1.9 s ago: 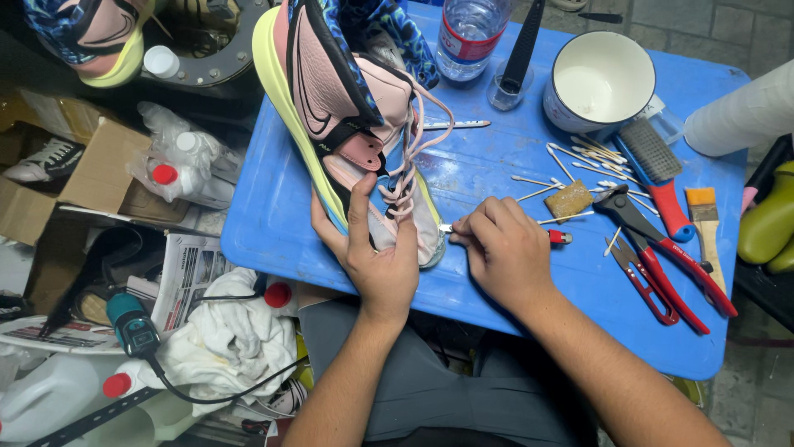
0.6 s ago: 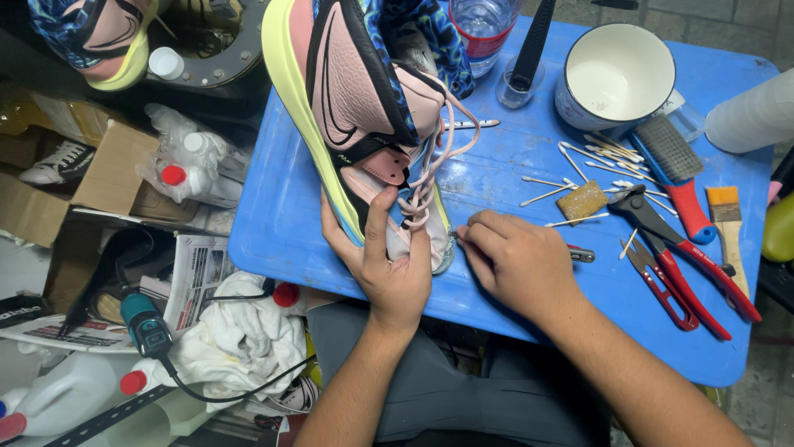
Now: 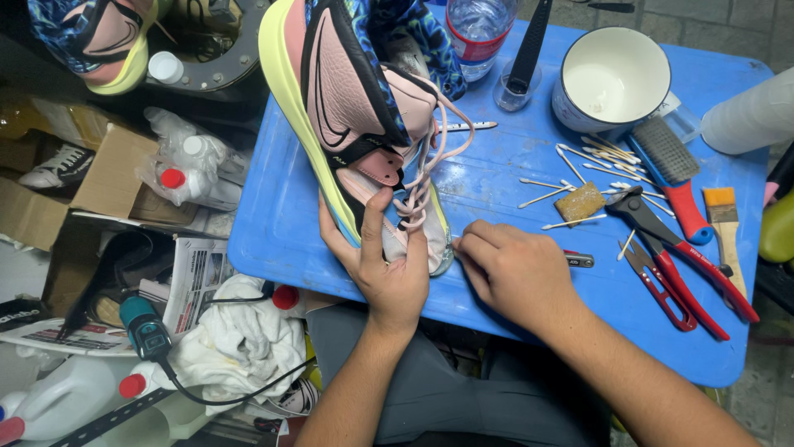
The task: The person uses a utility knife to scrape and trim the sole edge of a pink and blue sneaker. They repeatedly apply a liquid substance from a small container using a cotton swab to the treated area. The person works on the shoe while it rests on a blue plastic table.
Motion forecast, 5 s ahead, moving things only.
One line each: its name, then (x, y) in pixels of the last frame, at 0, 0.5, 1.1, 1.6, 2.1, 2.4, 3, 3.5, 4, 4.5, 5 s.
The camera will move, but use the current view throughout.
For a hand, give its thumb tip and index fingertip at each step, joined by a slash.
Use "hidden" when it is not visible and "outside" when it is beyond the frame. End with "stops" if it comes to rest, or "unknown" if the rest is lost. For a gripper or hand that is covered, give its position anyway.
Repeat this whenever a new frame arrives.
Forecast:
pink and blue sneaker: (366, 128) (377, 129) (370, 131) (356, 160) (348, 178) (340, 193) (352, 186) (346, 185) stops
utility knife with red end: (524, 252) (517, 258) (535, 255) (578, 295) (560, 289) stops
cotton swab: hidden hidden hidden hidden hidden hidden (559, 160) (527, 79) (523, 77) (518, 75) (485, 206)
left hand: (411, 225)/(388, 191) (420, 226)/(400, 202) (421, 226)/(388, 212) (408, 228)/(346, 215) (422, 262)/(340, 223) (420, 307)/(344, 235) (472, 277)/(462, 219) (466, 238)/(473, 213) (459, 235)/(462, 217) (453, 236)/(456, 224) (454, 231)/(446, 231)
right hand: (460, 257)/(467, 252) (471, 282)/(461, 270) (494, 275)/(481, 259) (546, 309)/(536, 290) (593, 241)/(590, 226) (597, 168)/(598, 162) (562, 167)/(574, 157) (537, 76)/(548, 77) (515, 93)/(521, 87) (532, 71)/(539, 64) (481, 217)/(495, 206)

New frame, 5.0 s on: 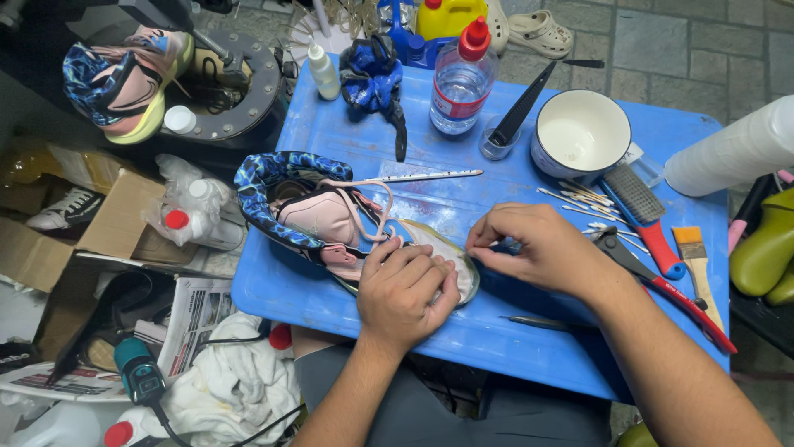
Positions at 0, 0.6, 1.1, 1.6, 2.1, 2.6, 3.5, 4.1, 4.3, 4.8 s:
cotton swab: (479, 248) (487, 185) (493, 132) (491, 189) (489, 258) (483, 253) hidden hidden (494, 139) (485, 259)
right hand: (476, 258)/(489, 248) (480, 266)/(485, 253) (498, 128)/(511, 120) (491, 136)/(506, 128) (481, 266)/(497, 259) (480, 258)/(489, 248) (491, 134)/(510, 137) (487, 145)/(504, 141) (491, 136)/(507, 134) (480, 268)/(483, 257)

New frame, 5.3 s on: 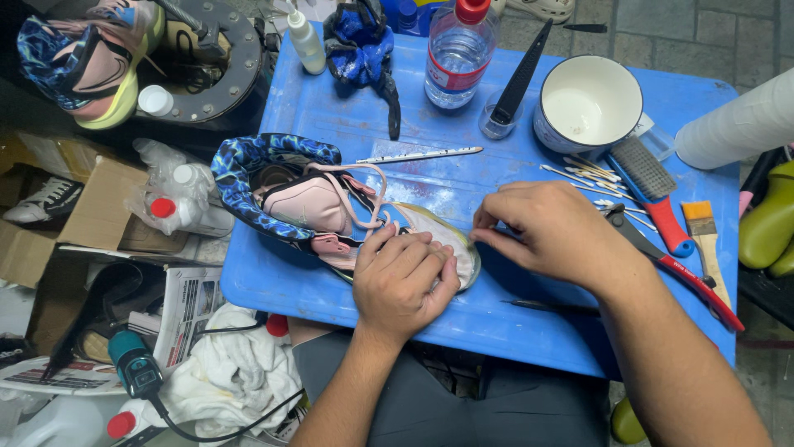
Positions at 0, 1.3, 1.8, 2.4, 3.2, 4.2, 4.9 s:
pink and blue sneaker: (340, 212) (340, 212) (340, 213) (346, 213) (363, 209) (406, 209) (406, 209)
cotton swab: (484, 233) (499, 108) (510, 180) (491, 243) (550, 256) stops
black-handled brush: (521, 75) (521, 75) (521, 75) (521, 75) (521, 75) hidden (567, 4)
left hand: (450, 258)/(444, 260) (450, 254)/(444, 258) (450, 256)/(446, 258) (453, 255)/(447, 259) (458, 263)/(463, 239) (511, 44)/(513, 33) (532, 36)/(528, 22)
right hand: (480, 242)/(486, 230) (489, 109)/(505, 115) (506, 183)/(517, 185) (488, 250)/(493, 239) (560, 290)/(566, 272) (609, 269)/(624, 266) (607, 268)/(618, 263)

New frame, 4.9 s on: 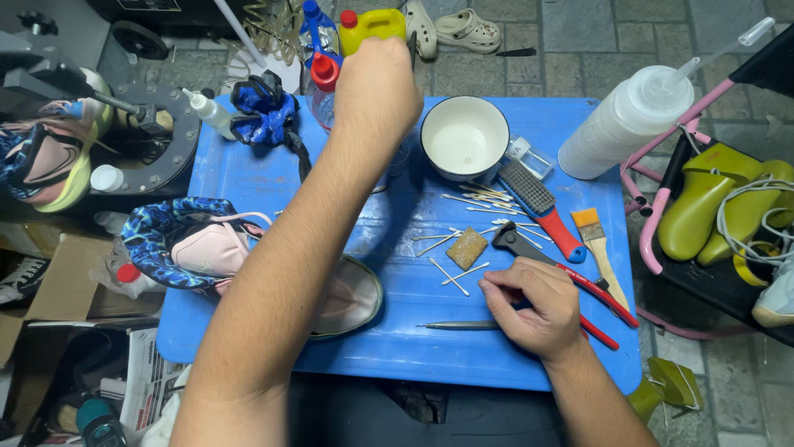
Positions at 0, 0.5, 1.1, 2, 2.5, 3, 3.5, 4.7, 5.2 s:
pink and blue sneaker: (236, 261) (236, 261) (236, 261) (242, 255) (240, 252) (245, 244) (245, 247) stops
utility knife with red end: (471, 325) (471, 325) (471, 325) (461, 255) (461, 262) (453, 253) (458, 251) (455, 255) (448, 243)
black-handled brush: (411, 52) (410, 82) (409, 116) stops
left hand: (400, 79)/(393, 68) (408, 111)/(405, 102) (409, 230)/(396, 208) (373, 324)/(369, 287) (365, 320)/(368, 297) (371, 317)/(372, 290) (377, 319)/(374, 288) stops
right hand: (485, 283)/(490, 278) (483, 282)/(490, 279) (472, 319)/(473, 309) (419, 287)/(406, 268) (425, 301)/(405, 285) (419, 286)/(398, 269) (420, 280)/(399, 265) (418, 279)/(399, 265) (394, 270)/(398, 261)

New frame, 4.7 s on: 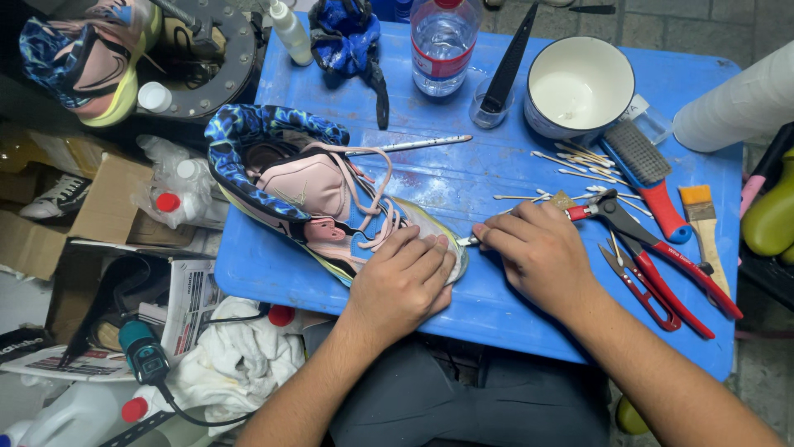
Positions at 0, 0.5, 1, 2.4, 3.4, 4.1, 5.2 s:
pink and blue sneaker: (329, 199) (332, 195) (331, 192) (330, 190) (327, 202) (330, 195) (346, 185)
utility knife with red end: (528, 226) (523, 212) (529, 222) (527, 222) (527, 215) (529, 225) (521, 249)
left hand: (448, 288)/(451, 253) (449, 289)/(450, 252) (448, 287)/(450, 252) (445, 287)/(449, 252) (446, 285)/(448, 252) (443, 289)/(451, 255) (411, 247)/(285, 216)
right hand: (493, 246)/(476, 229) (470, 234)/(475, 225) (471, 244)/(488, 239) (469, 246)/(483, 239) (470, 241)/(480, 232) (475, 252)/(486, 245) (469, 266)/(472, 252)

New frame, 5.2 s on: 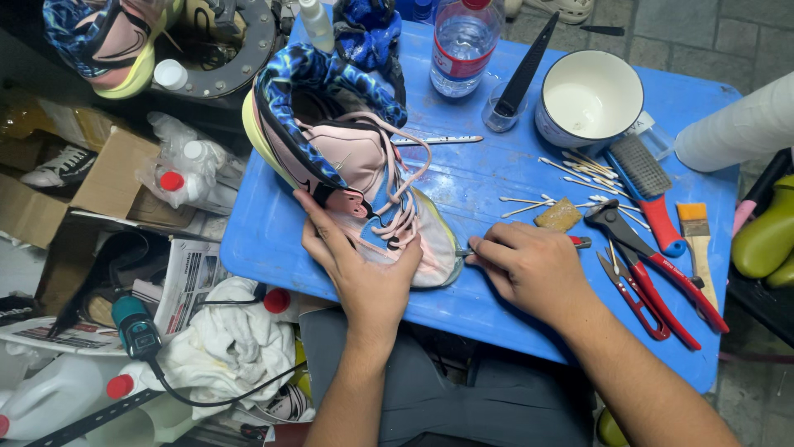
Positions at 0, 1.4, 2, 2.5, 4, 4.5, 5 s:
pink and blue sneaker: (356, 171) (364, 156) (359, 157) (357, 159) (359, 159) stops
left hand: (416, 238)/(295, 196) (429, 241)/(430, 240) stops

